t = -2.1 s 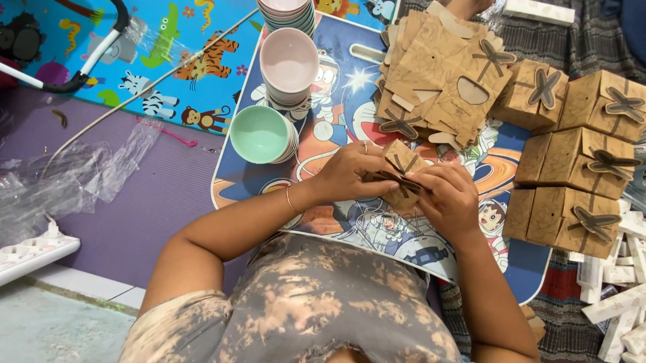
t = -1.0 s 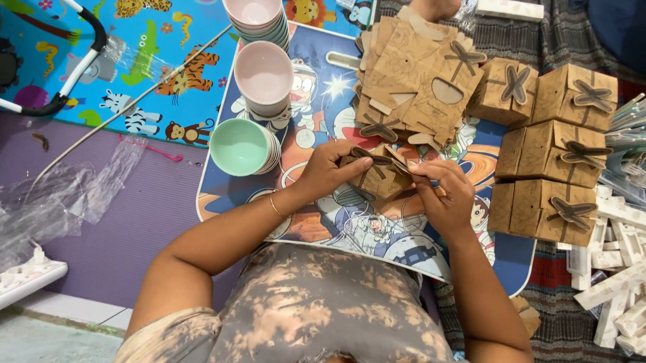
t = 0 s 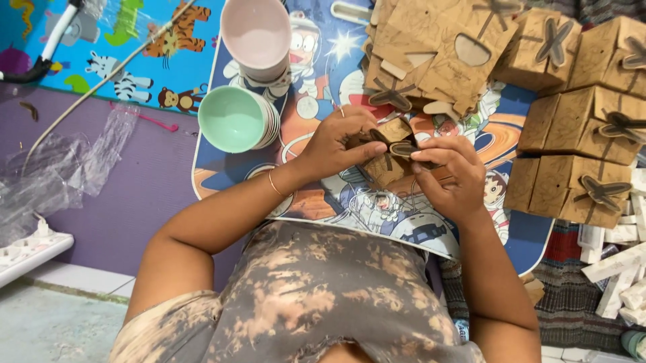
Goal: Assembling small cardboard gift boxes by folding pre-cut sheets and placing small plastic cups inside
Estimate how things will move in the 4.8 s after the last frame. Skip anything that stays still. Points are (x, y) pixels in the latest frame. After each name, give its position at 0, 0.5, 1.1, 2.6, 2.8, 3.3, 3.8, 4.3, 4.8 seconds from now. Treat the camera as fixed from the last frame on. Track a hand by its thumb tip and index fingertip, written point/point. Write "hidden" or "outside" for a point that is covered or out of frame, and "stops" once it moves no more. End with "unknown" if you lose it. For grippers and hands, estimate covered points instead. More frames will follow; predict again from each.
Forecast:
brown cardboard gift box with bow: (389, 153) (402, 159) (387, 159) (393, 171) (390, 169) (383, 172) (387, 179) (391, 177) (450, 178)
left hand: (386, 147)/(379, 140) (386, 151)/(379, 143) (378, 132)/(381, 136) (384, 167)/(377, 160) (382, 163)/(375, 156) (383, 155)/(379, 150) (380, 171)/(372, 165) (382, 166)/(377, 156) (377, 139)/(384, 129)
right hand: (413, 160)/(415, 154) (430, 150)/(430, 145) (400, 168)/(406, 161) (396, 166)/(404, 167) (399, 165)/(404, 168) (391, 179)/(399, 178) (386, 177)/(396, 179) (387, 189)/(405, 159) (426, 204)/(438, 139)

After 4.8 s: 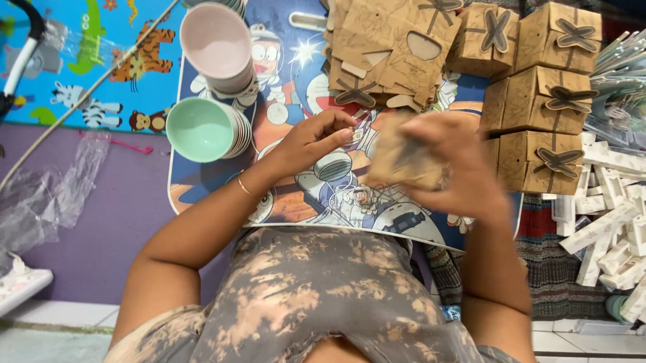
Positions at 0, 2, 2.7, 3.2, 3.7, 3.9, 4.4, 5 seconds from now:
brown cardboard gift box with bow: (407, 153) hidden (516, 29) stops
pre-cut cardboard Thank You box sheet: (394, 42) (394, 42) (396, 45) (402, 55) (418, 89) (392, 103) (374, 142) (392, 118)
left hand: (348, 132)/(354, 123) (353, 148)/(357, 133) (356, 143)/(359, 136) (354, 136)/(358, 131) (338, 113)/(340, 88) (340, 120)/(344, 83) (358, 143)/(357, 113) (360, 146)/(352, 112)

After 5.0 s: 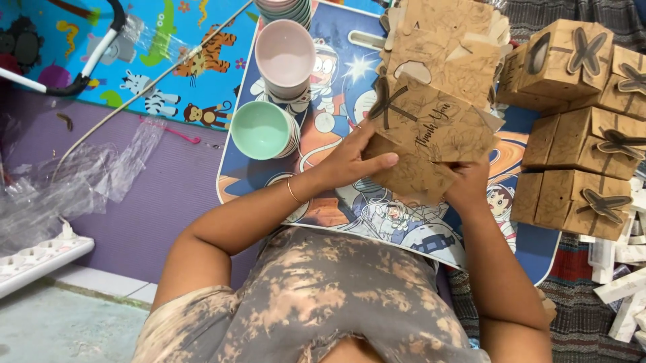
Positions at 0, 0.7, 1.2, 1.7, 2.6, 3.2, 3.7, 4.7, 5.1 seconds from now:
pre-cut cardboard Thank You box sheet: (429, 136) (438, 130) (395, 174) (381, 163) (376, 153) (409, 180) (410, 180) (394, 179) (401, 181)
left hand: (396, 159)/(391, 126) (394, 169)/(396, 125) (388, 159)/(396, 154) (391, 143)/(397, 144) (383, 152)/(393, 143) (376, 140)/(387, 136) (385, 155)/(399, 138) (387, 148)/(400, 157) (382, 146)/(391, 144)
right hand: (450, 146)/(436, 138) (444, 152)/(458, 130) (415, 161)/(401, 135) (410, 159)/(401, 136) (409, 159)/(411, 153) (425, 145)/(421, 144) (421, 152)/(413, 146) (425, 156)/(419, 153) (442, 157)/(434, 156)

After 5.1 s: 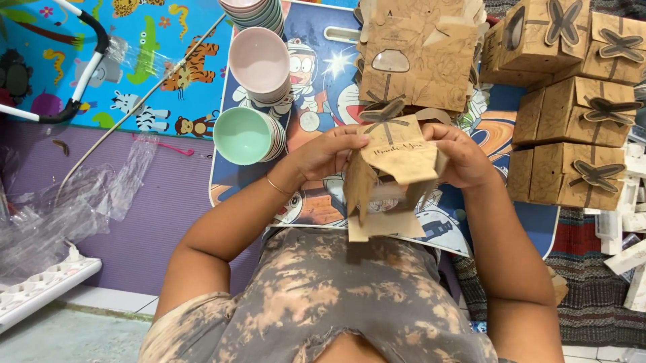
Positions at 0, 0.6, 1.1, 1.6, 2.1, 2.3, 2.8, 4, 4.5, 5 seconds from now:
left hand: (369, 138)/(377, 135) (368, 143)/(370, 124) (370, 196)/(395, 128) (366, 239)/(413, 152) (369, 214)/(403, 136) (365, 209)/(397, 129) (370, 215)/(396, 121) (369, 207)/(390, 133) (370, 212)/(391, 142) (373, 213)/(394, 138)
right hand: (430, 143)/(422, 144) (422, 158)/(408, 148) (423, 159)/(413, 141) (420, 157)/(408, 137) (418, 157)/(414, 138) (429, 141)/(426, 129) (411, 159)/(411, 141) (405, 163)/(409, 145) (419, 145)/(428, 136) (418, 149)/(422, 143)

